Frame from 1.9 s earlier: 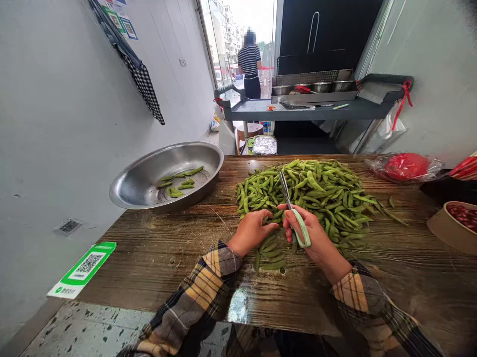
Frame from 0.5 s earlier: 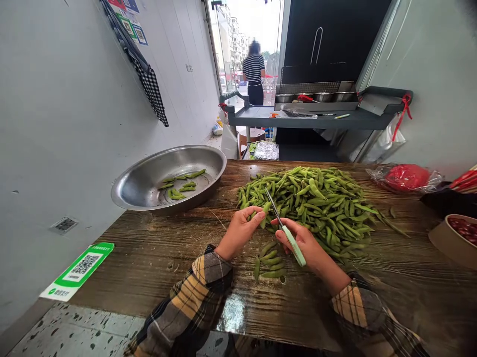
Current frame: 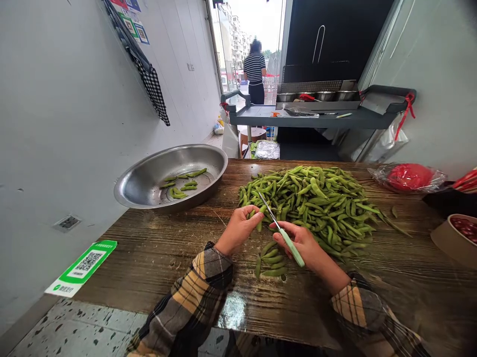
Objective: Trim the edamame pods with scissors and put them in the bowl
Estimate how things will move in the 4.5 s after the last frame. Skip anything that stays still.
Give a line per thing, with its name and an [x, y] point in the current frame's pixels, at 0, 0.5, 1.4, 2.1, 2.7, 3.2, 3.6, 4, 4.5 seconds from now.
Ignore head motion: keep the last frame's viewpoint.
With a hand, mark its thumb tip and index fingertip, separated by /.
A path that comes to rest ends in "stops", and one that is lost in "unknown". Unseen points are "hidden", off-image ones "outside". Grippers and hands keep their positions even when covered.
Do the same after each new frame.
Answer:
scissors with mint green handles: [280, 230] [283, 229] [282, 230] [286, 223] [294, 216] [299, 215] [303, 210] [323, 206] [310, 207]
few green edamame pods: [260, 215] [253, 210] [256, 209] [250, 210] hidden hidden hidden hidden hidden
small cluster of edamame pods: [271, 262] [271, 262] [271, 262] [271, 262] [271, 262] [271, 262] [271, 262] [271, 262] [285, 251]
left hand: [266, 214]/[261, 220] [256, 204]/[251, 208] [261, 206]/[255, 210] [253, 205]/[247, 206] [192, 165]/[185, 152] [259, 195]/[248, 181] [286, 192]/[277, 180] [274, 194]/[273, 180] [276, 272]/[279, 246]
right hand: [272, 235]/[268, 229] [273, 232]/[271, 229] [273, 235]/[270, 231] [278, 225]/[273, 224] [287, 219]/[281, 217] [292, 217]/[285, 214] [295, 213]/[289, 209] [315, 207]/[308, 201] [302, 211]/[296, 202]

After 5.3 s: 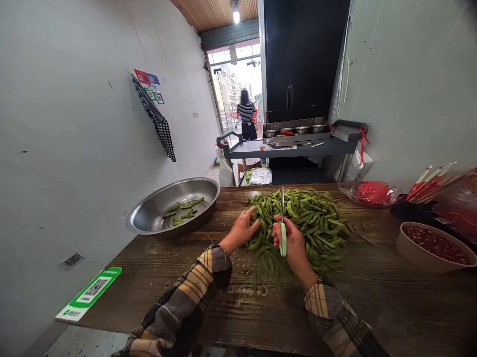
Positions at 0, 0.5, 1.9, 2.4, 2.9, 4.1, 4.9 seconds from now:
scissors with mint green handles: [282, 223] [280, 224] [265, 237] [267, 234] [259, 242] [257, 250] [257, 252]
handful of green edamame pods: hidden hidden [248, 235] [254, 236] [243, 239] [234, 240] [233, 238]
left hand: [257, 224]/[257, 209] [264, 229]/[266, 231] [252, 237]/[257, 238] [255, 242]/[263, 241] [246, 234]/[246, 237] [245, 234]/[243, 240] [244, 234]/[241, 240]
right hand: [274, 223]/[274, 219] [271, 226]/[273, 220] [254, 246]/[259, 233] [255, 242]/[258, 232] [250, 247]/[250, 240] [248, 261]/[247, 246] [247, 259]/[247, 250]

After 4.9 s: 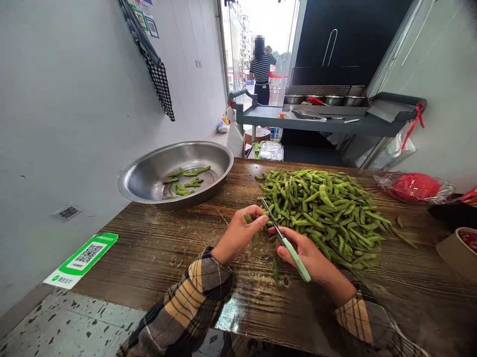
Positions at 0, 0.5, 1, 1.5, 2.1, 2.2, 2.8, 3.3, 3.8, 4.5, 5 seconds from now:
scissors with mint green handles: [283, 239] [283, 237] [288, 230] [284, 235] [284, 233] [280, 235] [291, 226] [288, 231] [286, 233] [283, 237] [282, 238]
handful of green edamame pods: [255, 220] [255, 219] [243, 202] [249, 206] [254, 210] [254, 210] [260, 219] [261, 215] stops
left hand: [271, 217]/[265, 223] [271, 218]/[265, 224] [244, 197]/[239, 200] [252, 201]/[246, 203] [258, 204]/[254, 207] [256, 203]/[252, 207] [262, 213]/[269, 200] [272, 217]/[266, 223] [266, 212]/[263, 216] [269, 216]/[262, 223] [268, 216]/[259, 224]
right hand: [274, 249]/[268, 234] [273, 244]/[269, 238] [283, 233]/[275, 230] [279, 240]/[270, 235] [275, 237]/[270, 236] [274, 239]/[269, 237] [284, 230]/[277, 227] [280, 236]/[275, 231] [278, 239]/[273, 233] [275, 245]/[271, 233] [273, 248]/[269, 231]

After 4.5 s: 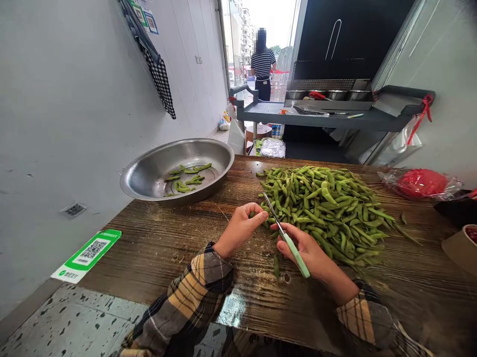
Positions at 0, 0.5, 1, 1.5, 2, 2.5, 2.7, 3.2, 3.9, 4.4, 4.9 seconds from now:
scissors with mint green handles: [284, 234] [282, 235] [281, 234] [284, 231] [285, 233] [285, 230] [282, 233] [294, 224] [284, 233] [283, 236] [281, 235]
handful of green edamame pods: [262, 214] [261, 212] [262, 216] [255, 206] [255, 203] [258, 210] [255, 207] [254, 215] [254, 208] [257, 213] [257, 214]
left hand: [269, 213]/[262, 220] [268, 213]/[259, 221] [268, 213]/[260, 220] [257, 201]/[251, 205] [257, 201]/[250, 205] [265, 208]/[259, 213] [254, 203]/[250, 204] [260, 220]/[256, 220] [266, 208]/[261, 212] [269, 212]/[263, 216] [269, 214]/[262, 217]
right hand: [275, 242]/[271, 230] [273, 245]/[270, 228] [273, 241]/[269, 233] [278, 236]/[272, 232] [277, 240]/[271, 231] [276, 234]/[272, 231] [274, 236]/[271, 233] [287, 227]/[280, 224] [276, 239]/[271, 234] [274, 246]/[270, 233] [272, 242]/[268, 236]

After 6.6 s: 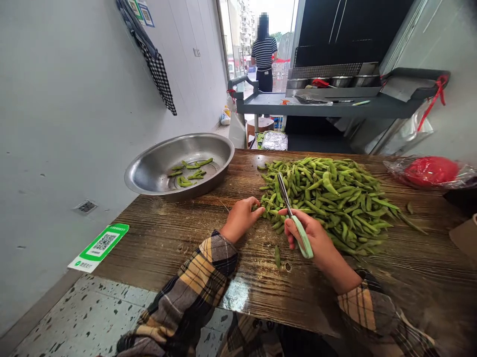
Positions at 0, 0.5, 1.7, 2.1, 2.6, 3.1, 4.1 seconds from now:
scissors with mint green handles: [292, 216] [290, 218] [294, 215] [298, 210] [308, 206] [301, 208] [287, 224]
handful of green edamame pods: [256, 207] [257, 204] [264, 208] [262, 205] [277, 223] [270, 210] [260, 203]
left hand: [265, 209]/[261, 210] [268, 206]/[264, 208] [267, 212]/[266, 212] [270, 209]/[269, 211] [288, 228]/[285, 234] [280, 214]/[276, 219] [269, 204]/[265, 212]
right hand: [284, 221]/[279, 216] [282, 222]/[277, 217] [285, 219]/[281, 214] [289, 216]/[285, 210] [292, 213]/[294, 199] [289, 214]/[288, 203] [277, 238]/[274, 216]

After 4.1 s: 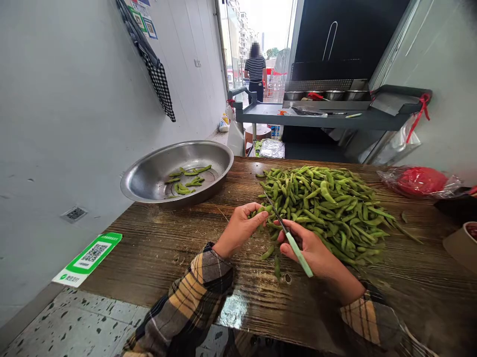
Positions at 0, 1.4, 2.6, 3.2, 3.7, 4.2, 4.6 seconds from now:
scissors with mint green handles: [287, 233] [285, 233] [293, 223] [306, 216] [302, 218] [296, 220] [294, 223]
handful of green edamame pods: [260, 211] [249, 206] [241, 201] [187, 181] stops
left hand: [269, 212]/[265, 221] [258, 202]/[249, 204] [255, 196]/[251, 204] [240, 193]/[235, 190] [263, 220]/[261, 220] [264, 206]/[257, 208] [265, 208]/[268, 205]
right hand: [278, 248]/[274, 225] [278, 242]/[272, 231] [288, 225]/[280, 222] [301, 218]/[290, 217] [295, 219]/[286, 215] [288, 223]/[282, 219] [286, 228]/[280, 223]

